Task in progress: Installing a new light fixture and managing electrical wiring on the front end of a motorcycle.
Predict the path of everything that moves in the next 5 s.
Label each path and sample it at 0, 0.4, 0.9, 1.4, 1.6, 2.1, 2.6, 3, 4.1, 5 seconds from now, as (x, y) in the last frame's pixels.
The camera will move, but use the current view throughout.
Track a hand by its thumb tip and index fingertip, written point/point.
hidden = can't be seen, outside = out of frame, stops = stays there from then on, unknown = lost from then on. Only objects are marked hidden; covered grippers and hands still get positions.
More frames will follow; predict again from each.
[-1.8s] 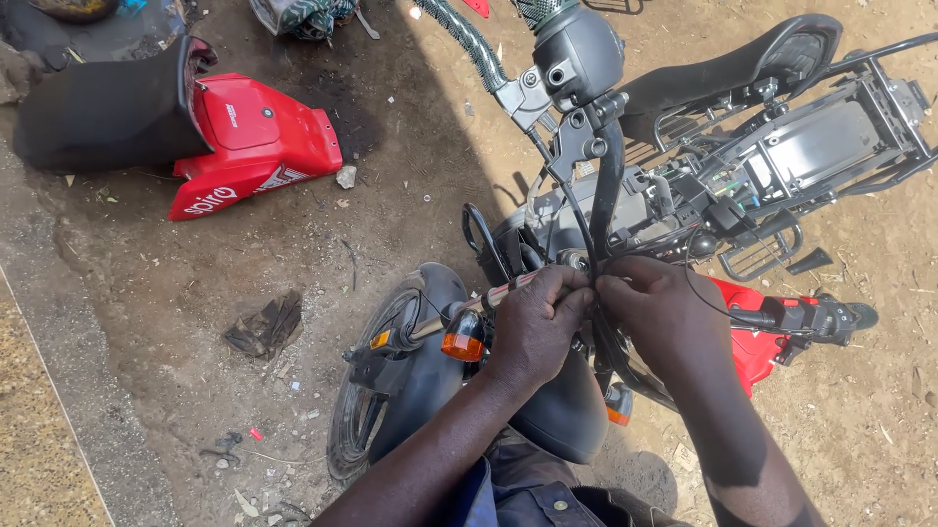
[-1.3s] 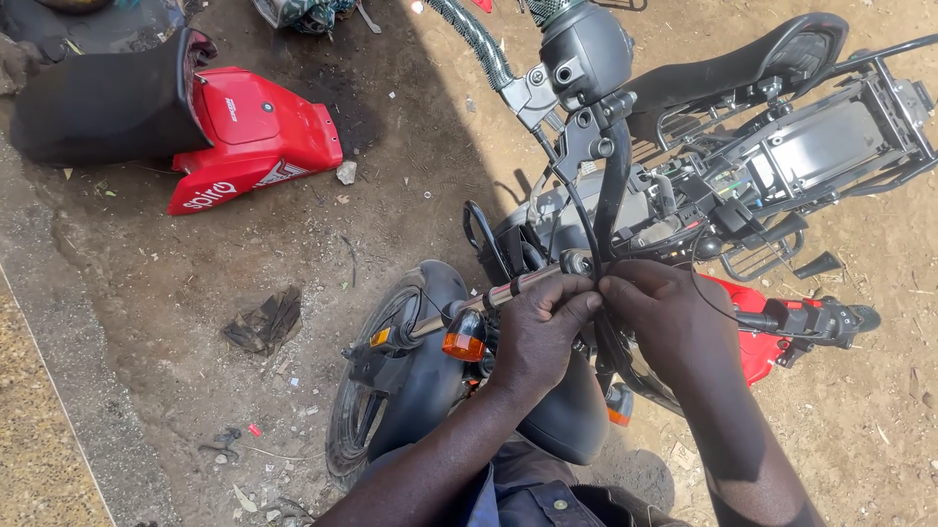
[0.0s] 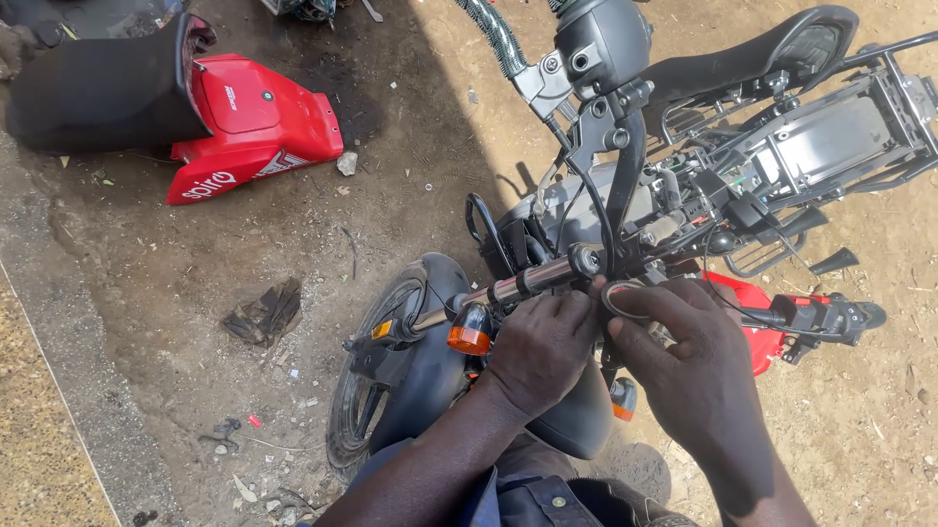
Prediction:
roll of black electrical tape: (623, 300) (595, 300) (587, 294) (585, 292) (590, 289) (574, 297) (587, 290) (584, 292) (565, 282) (559, 273)
thin knife with dark gray handle: hidden hidden hidden hidden hidden hidden hidden hidden (578, 446) (580, 378)
thin black electrical cable: (599, 299) (594, 313) (617, 295) (601, 287) (616, 290) (590, 280) (586, 276) (601, 270) (605, 284) (605, 284)
left hand: (596, 314)/(608, 277) (579, 321)/(595, 301) (599, 326)/(587, 284) (603, 309)/(594, 310) (604, 304)/(599, 299) (588, 304)/(585, 281) (596, 300)/(590, 274) (594, 300)/(597, 283) (581, 297)/(589, 281) (576, 276)/(576, 249)
right hand: (620, 325)/(607, 302) (622, 320)/(610, 295) (626, 303)/(622, 278) (600, 282)/(600, 285) (641, 301)/(622, 288) (691, 359)/(678, 348) (666, 295)/(655, 309) (669, 370)/(671, 384) (580, 523)/(574, 454) (582, 430)/(563, 397)

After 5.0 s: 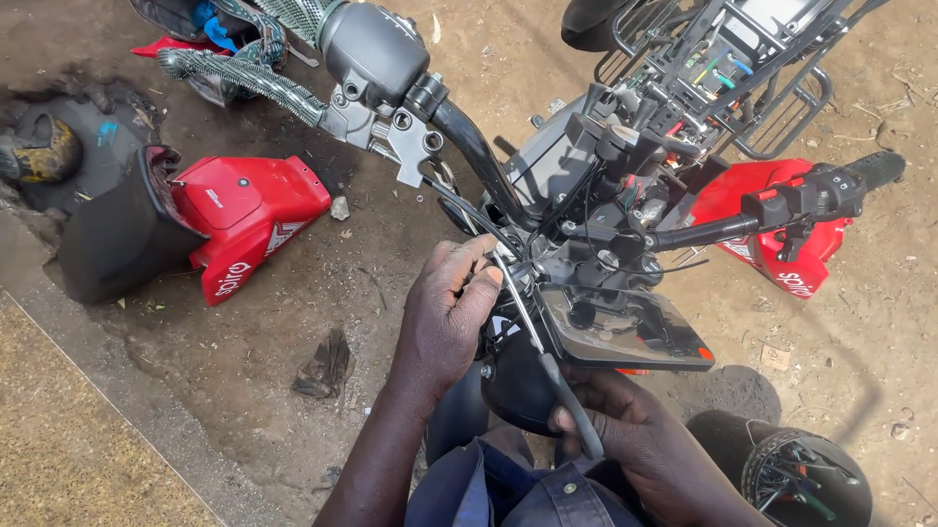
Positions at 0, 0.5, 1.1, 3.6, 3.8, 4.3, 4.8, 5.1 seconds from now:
roll of black electrical tape: (481, 271) (446, 294) (598, 454) hidden hidden hidden hidden hidden
thin knife with dark gray handle: (548, 362) (544, 405) (733, 452) hidden hidden hidden hidden hidden
thin black electrical cable: (525, 271) (525, 271) (525, 271) (525, 271) (546, 264) (523, 265) stops
left hand: (491, 270)/(495, 237) (429, 279)/(457, 247) (649, 459)/(651, 448) unknown
right hand: (558, 416)/(543, 384) (565, 467)/(548, 427) (782, 501)/(732, 450) (697, 298)/(687, 293) (580, 267)/(572, 253) (535, 271)/(535, 257) (540, 269)/(542, 254) (542, 271)/(547, 260)

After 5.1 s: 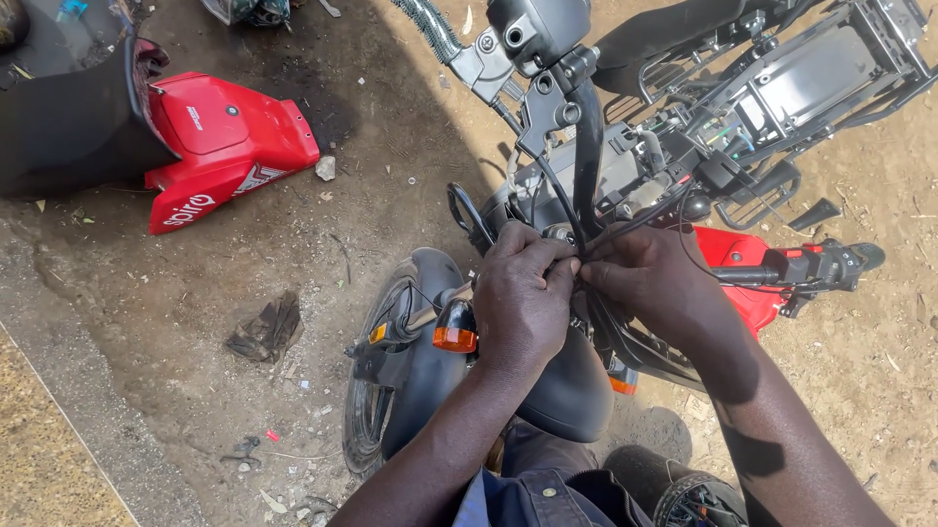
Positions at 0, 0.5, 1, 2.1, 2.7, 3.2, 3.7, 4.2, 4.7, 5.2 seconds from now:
roll of black electrical tape: hidden hidden hidden (538, 285) (520, 292) hidden hidden hidden hidden hidden
thin black electrical cable: (579, 265) (585, 264) (587, 264) (573, 270) (568, 276) (571, 284) (558, 304) (558, 298) (548, 304) (538, 310)
left hand: (568, 260)/(571, 254) (566, 261)/(556, 267) (575, 262)/(577, 265) (565, 282)/(572, 248) (538, 294)/(547, 278) (547, 299)/(555, 297) (548, 323)/(551, 312) (529, 291)/(538, 300) (541, 307)/(536, 310) (395, 271)/(410, 252)
right hand: (585, 274)/(587, 265) (592, 274)/(587, 270) (597, 263)/(596, 258) (582, 267)/(585, 259) (576, 261)/(590, 269) (587, 266)/(587, 265) (789, 357)/(787, 346) (659, 438)/(655, 436) (639, 422)/(632, 419) (632, 435)/(623, 429)

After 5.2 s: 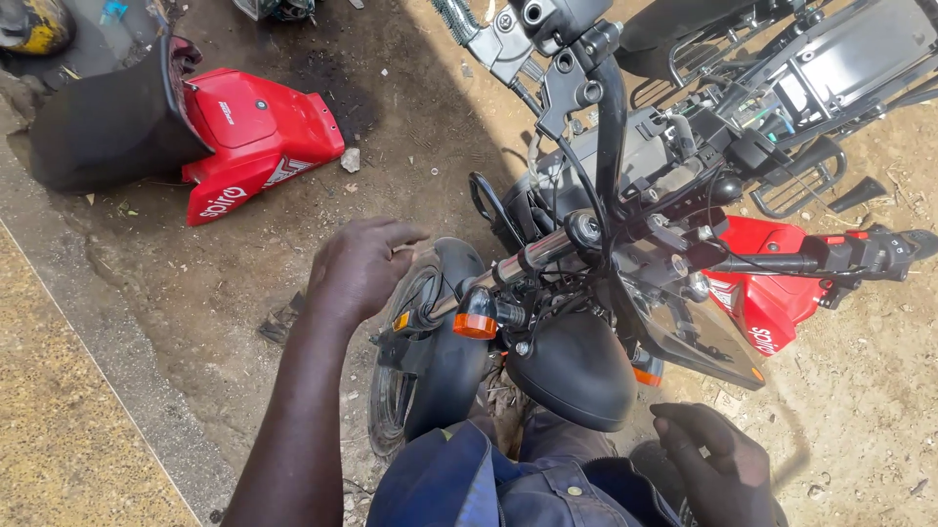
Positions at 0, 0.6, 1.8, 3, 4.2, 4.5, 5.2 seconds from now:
thin black electrical cable: (564, 296) (491, 350) (454, 378) (390, 291) (567, 377) (552, 432) (565, 355)
left hand: (421, 256)/(435, 238) (492, 352)/(481, 300) (425, 445)/(417, 452) (418, 337)/(459, 346) (540, 436)/(519, 449) (517, 393)/(500, 410) (552, 399)/(530, 378)
right hand: (661, 424)/(652, 419) (591, 429)/(580, 416) (531, 389)/(526, 335) (604, 466)/(571, 413) (682, 426)/(661, 422) (670, 474)/(639, 467) (640, 407)/(633, 375)

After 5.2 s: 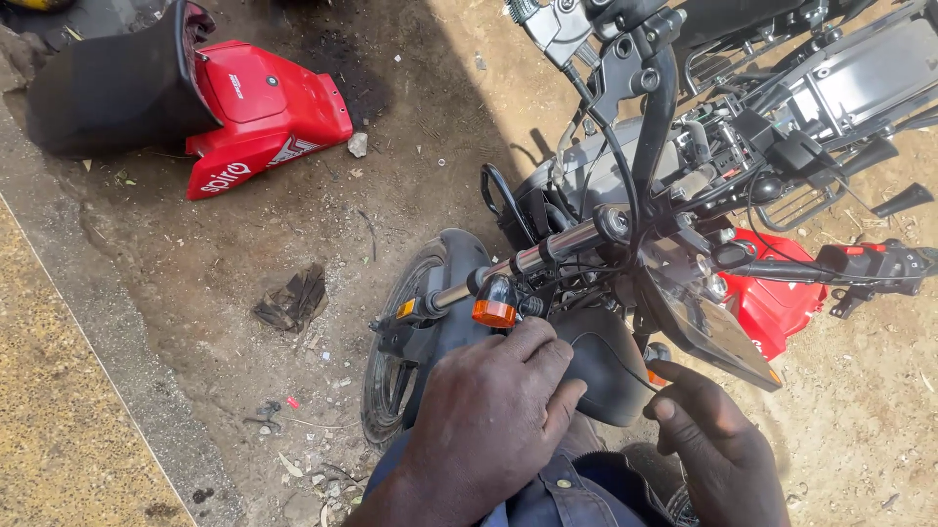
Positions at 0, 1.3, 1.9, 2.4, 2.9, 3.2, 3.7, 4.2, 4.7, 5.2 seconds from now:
thin black electrical cable: (598, 341) (622, 338) (570, 342) (550, 342) (545, 342) (545, 336) (602, 335) (748, 420) (761, 410) hidden
left hand: (583, 384)/(561, 362) (584, 278)/(592, 287) (548, 242)/(542, 238) (650, 435)/(650, 403) (644, 420)/(626, 423) (642, 403)/(632, 424) (714, 427)/(717, 413) (863, 490)/(863, 498) (757, 502)/(745, 481) (721, 499)/(721, 453)
right hand: (659, 399)/(650, 369) (644, 415)/(634, 386) (681, 412)/(679, 401) (648, 439)/(632, 409) (648, 423)/(640, 423) (672, 420)/(657, 417) (761, 399)/(752, 389) (848, 456)/(792, 431) (816, 398)/(789, 361) outside/(925, 297)

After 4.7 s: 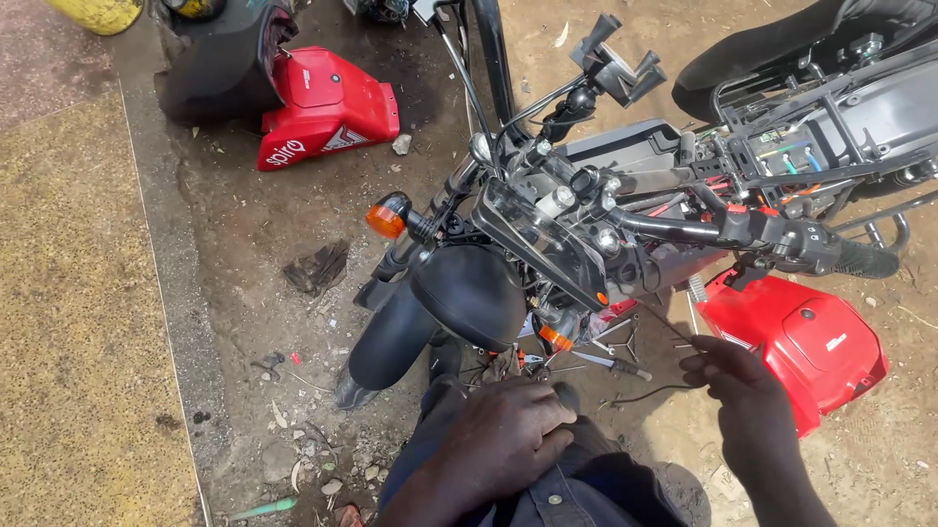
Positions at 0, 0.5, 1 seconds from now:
roll of black electrical tape: hidden (507, 402) (550, 415)
left hand: (568, 436)/(572, 421) (528, 419)/(550, 386) (567, 429)/(573, 389)
right hand: (708, 386)/(692, 347) (800, 274)/(782, 253) (589, 433)/(577, 385)

